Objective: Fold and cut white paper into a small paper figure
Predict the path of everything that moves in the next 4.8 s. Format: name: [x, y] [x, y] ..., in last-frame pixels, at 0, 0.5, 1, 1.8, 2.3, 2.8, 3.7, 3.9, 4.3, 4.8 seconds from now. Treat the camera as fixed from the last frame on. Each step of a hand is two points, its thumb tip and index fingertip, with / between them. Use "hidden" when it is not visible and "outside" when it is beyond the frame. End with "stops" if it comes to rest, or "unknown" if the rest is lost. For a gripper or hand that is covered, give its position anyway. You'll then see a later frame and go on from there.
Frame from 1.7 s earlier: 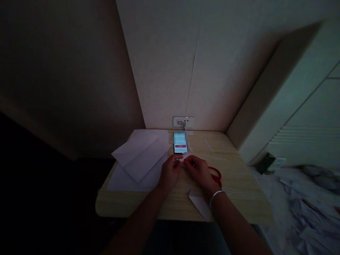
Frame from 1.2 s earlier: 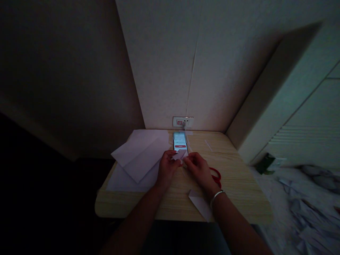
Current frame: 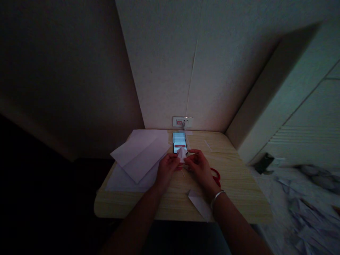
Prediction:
small folded white paper figure: [182, 155] [185, 153] [179, 158] [180, 159] [177, 163] [178, 167] stops
left hand: [181, 158]/[178, 157] [180, 157]/[173, 151] [178, 156]/[175, 155] [182, 160]/[178, 152] [178, 155]/[179, 156] stops
right hand: [186, 159]/[189, 151] [188, 156]/[187, 158] [188, 158]/[187, 155] [187, 161]/[184, 158] [184, 164]/[183, 165] [183, 165]/[184, 169] [184, 162]/[184, 159] [184, 162]/[184, 158] [183, 163]/[184, 157] [183, 164]/[187, 159]

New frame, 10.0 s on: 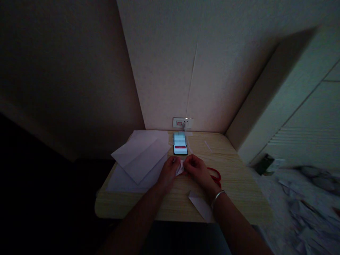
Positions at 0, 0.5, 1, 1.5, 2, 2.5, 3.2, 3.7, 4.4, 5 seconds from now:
small folded white paper figure: [180, 168] [180, 168] [180, 166] [181, 163] [181, 161] [181, 159] [181, 159] [180, 162] [175, 157] [178, 160]
left hand: [181, 158]/[180, 161] [182, 158]/[180, 161] [180, 158]/[180, 160] [179, 157]/[180, 154] [178, 158]/[179, 155] [179, 159]/[179, 157] [179, 157]/[180, 155] [183, 162]/[184, 158] [178, 159]/[171, 149] [180, 160]/[175, 152]
right hand: [184, 163]/[186, 164] [184, 164]/[186, 164] [183, 163]/[185, 160] [185, 161]/[187, 156] [185, 162]/[185, 157] [185, 162]/[184, 159] [187, 160]/[186, 156] [186, 162]/[186, 164] [187, 162]/[184, 156] [182, 169]/[181, 169]

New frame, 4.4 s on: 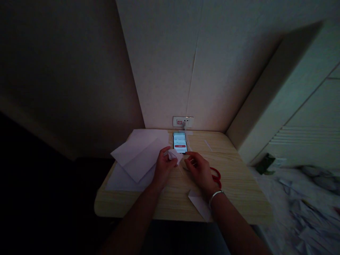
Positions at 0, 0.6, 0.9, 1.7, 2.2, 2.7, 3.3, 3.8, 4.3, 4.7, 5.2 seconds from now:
small folded white paper figure: [175, 156] [178, 159] [182, 156] [182, 153] [184, 154] [185, 154] [184, 153] stops
left hand: [178, 158]/[171, 148] [179, 159]/[175, 151] [183, 164]/[177, 150] [181, 163]/[181, 159] [182, 162]/[182, 160] [181, 161]/[182, 158] [179, 161]/[181, 158] [179, 161]/[180, 157] [180, 161]/[177, 159] [181, 162]/[179, 161] [182, 161]/[175, 159]
right hand: [186, 161]/[184, 155] [182, 168]/[180, 168] [184, 166]/[184, 166] [185, 162]/[184, 161] [186, 163]/[187, 164] [187, 162]/[186, 162] [187, 162]/[186, 162] [186, 162]/[187, 162] [185, 162]/[186, 161] [186, 161]/[188, 162] [186, 161]/[192, 159]

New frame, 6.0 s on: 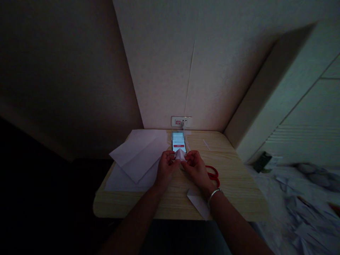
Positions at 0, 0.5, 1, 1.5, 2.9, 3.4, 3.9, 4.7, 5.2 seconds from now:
small folded white paper figure: [180, 156] [178, 157] [176, 162] [176, 164] [185, 156] stops
left hand: [179, 159]/[174, 153] [181, 160]/[179, 155] [180, 159]/[178, 159] [175, 155]/[176, 161] [181, 161]/[179, 158] [181, 160]/[179, 157] [181, 160]/[177, 157] [177, 161]/[178, 159] [179, 161]/[177, 160]
right hand: [183, 162]/[187, 157] [182, 164]/[185, 157] [181, 165]/[183, 158] [180, 167]/[182, 161] [185, 160]/[191, 154] stops

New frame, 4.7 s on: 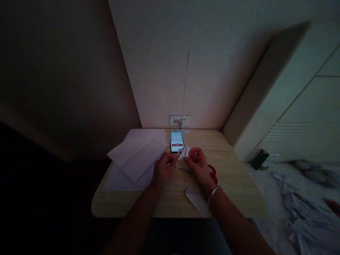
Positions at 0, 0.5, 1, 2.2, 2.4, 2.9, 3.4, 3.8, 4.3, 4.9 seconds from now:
left hand: [175, 160]/[177, 158] [177, 160]/[175, 159] [177, 158]/[171, 160] [173, 155]/[174, 151] [171, 156]/[173, 153] [175, 158]/[177, 154] [173, 156]/[174, 152] [178, 159]/[173, 149] [178, 158]/[175, 152] [177, 162]/[179, 159]
right hand: [185, 157]/[191, 152] [184, 158]/[190, 153] [183, 158]/[189, 150] [183, 159]/[186, 155] [185, 159]/[185, 159] [186, 160]/[185, 159] [185, 161]/[184, 160] [183, 160]/[185, 160] [181, 161]/[184, 153] [186, 160]/[185, 161]

